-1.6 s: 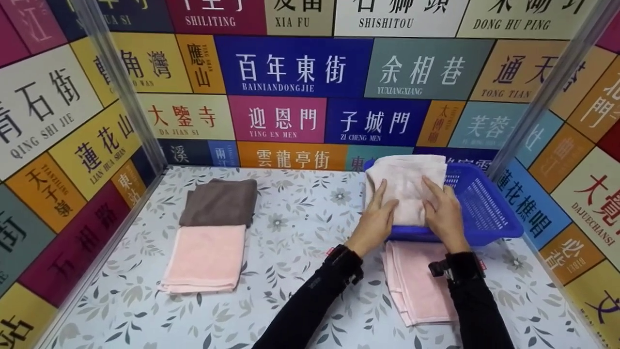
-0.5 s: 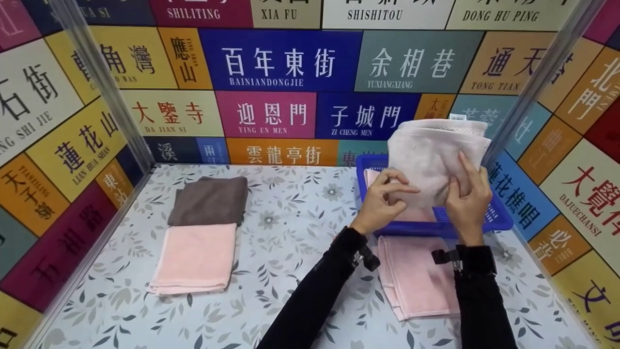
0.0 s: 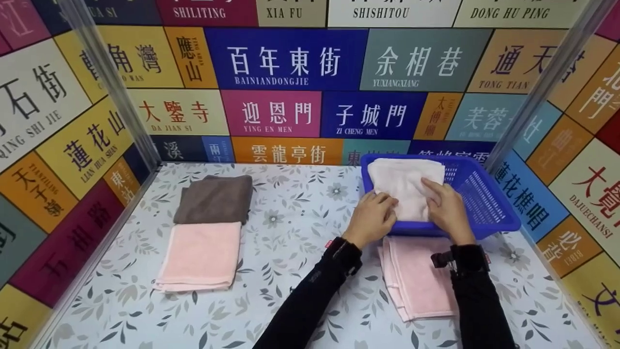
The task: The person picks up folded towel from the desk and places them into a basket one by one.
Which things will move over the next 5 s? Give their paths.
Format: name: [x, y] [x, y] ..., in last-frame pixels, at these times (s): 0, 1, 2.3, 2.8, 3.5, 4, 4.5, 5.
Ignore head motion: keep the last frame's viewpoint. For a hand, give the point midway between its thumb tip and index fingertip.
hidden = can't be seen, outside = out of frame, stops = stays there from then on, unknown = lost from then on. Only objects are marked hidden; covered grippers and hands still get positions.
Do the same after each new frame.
white folded towel: [407, 186] [410, 192] [287, 189] stops
blue plastic basket: [450, 194] [450, 194] [440, 197] [432, 196] [376, 193] [339, 193] [323, 194] [314, 194]
left hand: [400, 202] [402, 212] [253, 250] [255, 252] unknown
right hand: [431, 185] [450, 185] [513, 203] [503, 202] [447, 194] [412, 194] [395, 194] [385, 195]

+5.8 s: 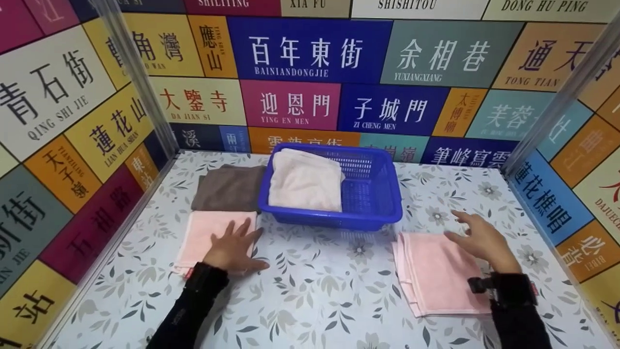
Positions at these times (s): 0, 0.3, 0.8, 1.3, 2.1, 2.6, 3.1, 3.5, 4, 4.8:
pink folded towel: [441, 273] [441, 273] [408, 268] [345, 266] [340, 268] [348, 259] [367, 216] [371, 189] [372, 177] [366, 185]
right hand: [450, 218] [472, 249] [441, 253] [380, 248] [363, 247] [372, 250] [392, 208] [396, 180] [395, 166] [382, 180]

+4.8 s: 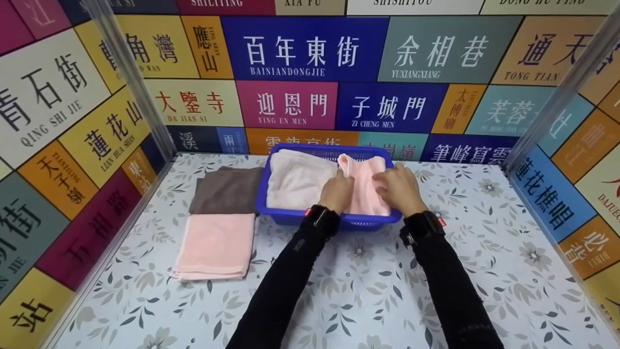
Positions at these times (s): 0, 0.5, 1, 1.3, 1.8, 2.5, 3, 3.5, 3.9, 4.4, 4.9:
pink folded towel: [215, 246] [215, 246] [215, 246] [215, 246] [215, 246] [215, 246] [222, 253] [305, 264] [340, 268] stops
left hand: [354, 182] [352, 191] [348, 201] [353, 200] [358, 177] [213, 219] [222, 240] [300, 246] [337, 247] stops
right hand: [382, 179] [375, 190] [375, 195] [373, 183] [393, 172] [395, 172] [393, 172] [395, 172] [401, 169] [418, 228] [363, 244]

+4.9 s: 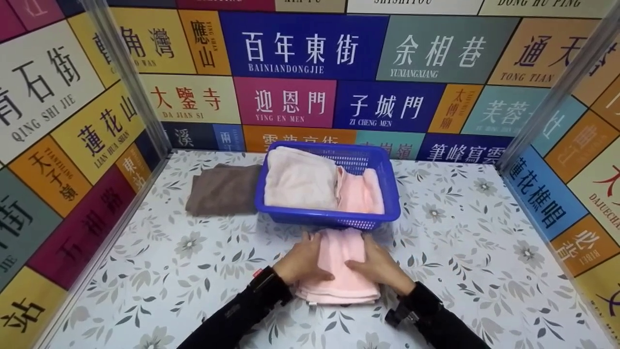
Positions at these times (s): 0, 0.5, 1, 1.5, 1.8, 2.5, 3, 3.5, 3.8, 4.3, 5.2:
pink folded towel: [339, 267] [342, 267] [351, 247] [354, 188] [358, 177] [358, 180] [356, 185] stops
left hand: [335, 248] [336, 248] [343, 225] [344, 177] [348, 172] [348, 179] [349, 186] [352, 195] [358, 187] [290, 143] [244, 199]
right hand: [361, 242] [361, 241] [374, 221] [387, 165] [386, 157] [380, 173] [374, 186] [374, 190] [374, 186] [388, 167] [387, 169]

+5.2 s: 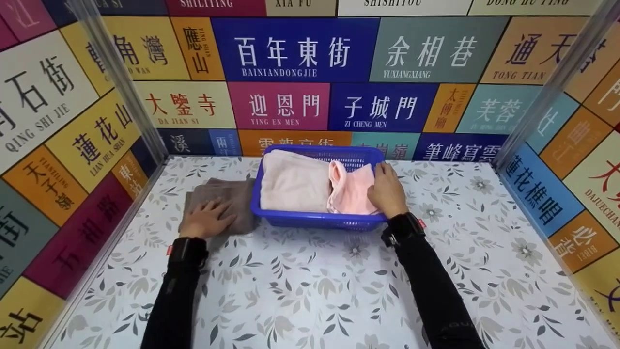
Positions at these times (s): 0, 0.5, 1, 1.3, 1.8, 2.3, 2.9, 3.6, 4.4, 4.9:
brown folded towel: [222, 206] [217, 242] [250, 257] [296, 262] [326, 265] [327, 264] [328, 264] [340, 265] [354, 193] [352, 182]
left hand: [240, 204] [230, 239] [266, 260] [313, 262] [344, 259] [316, 244] [328, 251] [340, 257] [347, 189] [345, 178]
right hand: [383, 170] [382, 170] [381, 170] [382, 170] [382, 168] [410, 189] [355, 250] [358, 250] [383, 179] [374, 168]

